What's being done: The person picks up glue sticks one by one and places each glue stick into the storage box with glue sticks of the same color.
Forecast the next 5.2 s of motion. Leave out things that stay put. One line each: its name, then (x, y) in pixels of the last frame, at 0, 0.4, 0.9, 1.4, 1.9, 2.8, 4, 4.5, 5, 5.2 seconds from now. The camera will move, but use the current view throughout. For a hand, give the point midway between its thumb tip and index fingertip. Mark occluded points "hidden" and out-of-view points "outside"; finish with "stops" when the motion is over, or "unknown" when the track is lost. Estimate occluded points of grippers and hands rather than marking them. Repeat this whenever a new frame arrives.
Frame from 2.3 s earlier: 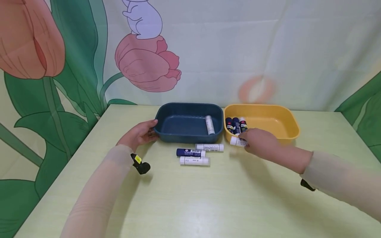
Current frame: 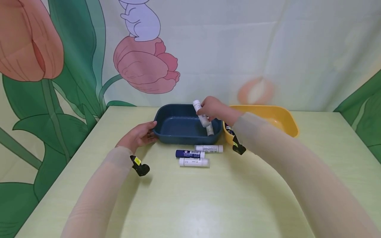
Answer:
white glue stick: (201, 113) (199, 119) (196, 124) (197, 131) (190, 128) stops
right hand: (194, 113) (192, 118) (190, 123) (192, 127) (194, 116) (204, 149) (205, 147) stops

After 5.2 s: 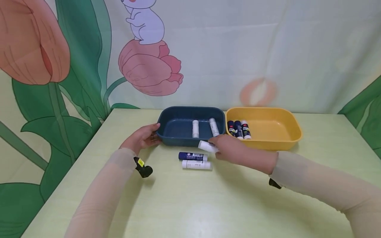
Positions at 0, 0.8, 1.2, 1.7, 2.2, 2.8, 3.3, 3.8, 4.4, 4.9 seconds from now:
white glue stick: (210, 148) (212, 118) (205, 114) (201, 121) (202, 129) (201, 132) (202, 129) stops
right hand: (206, 146) (203, 116) (196, 113) (193, 121) (195, 128) (195, 131) (193, 124) (192, 157) stops

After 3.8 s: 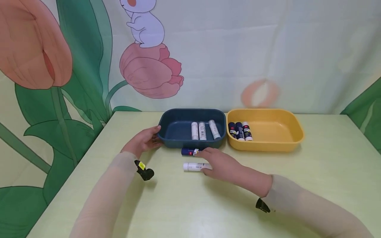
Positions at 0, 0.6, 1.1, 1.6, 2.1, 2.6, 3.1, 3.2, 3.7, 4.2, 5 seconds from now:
white glue stick: (198, 167) (198, 167) (195, 167) (195, 166) (198, 165) (204, 142) (212, 117) (212, 114) (209, 118) (209, 124) (209, 133)
right hand: (194, 158) (192, 160) (192, 160) (193, 160) (195, 160) (200, 141) (204, 117) (203, 114) (200, 117) unknown

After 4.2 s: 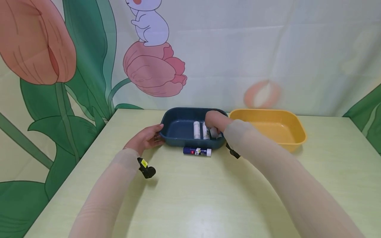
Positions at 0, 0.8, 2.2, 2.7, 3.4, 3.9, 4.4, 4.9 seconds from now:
white glue stick: (211, 124) (211, 133) (205, 130) stops
dark blue glue stick: (197, 151) (197, 151) (197, 151) (197, 151) (186, 150) (186, 150) (188, 152) (196, 155)

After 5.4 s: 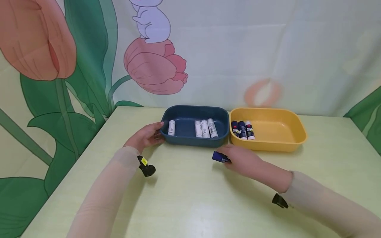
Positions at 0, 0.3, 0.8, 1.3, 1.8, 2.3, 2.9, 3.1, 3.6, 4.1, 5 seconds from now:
dark blue glue stick: (223, 158) (241, 159) (271, 151) (278, 132) (278, 121) (270, 120) (261, 128) (259, 129) stops
right hand: (213, 153) (227, 155) (251, 142) (259, 126) (257, 117) (252, 117) (246, 124) (244, 125) (243, 125) (245, 121) (288, 162)

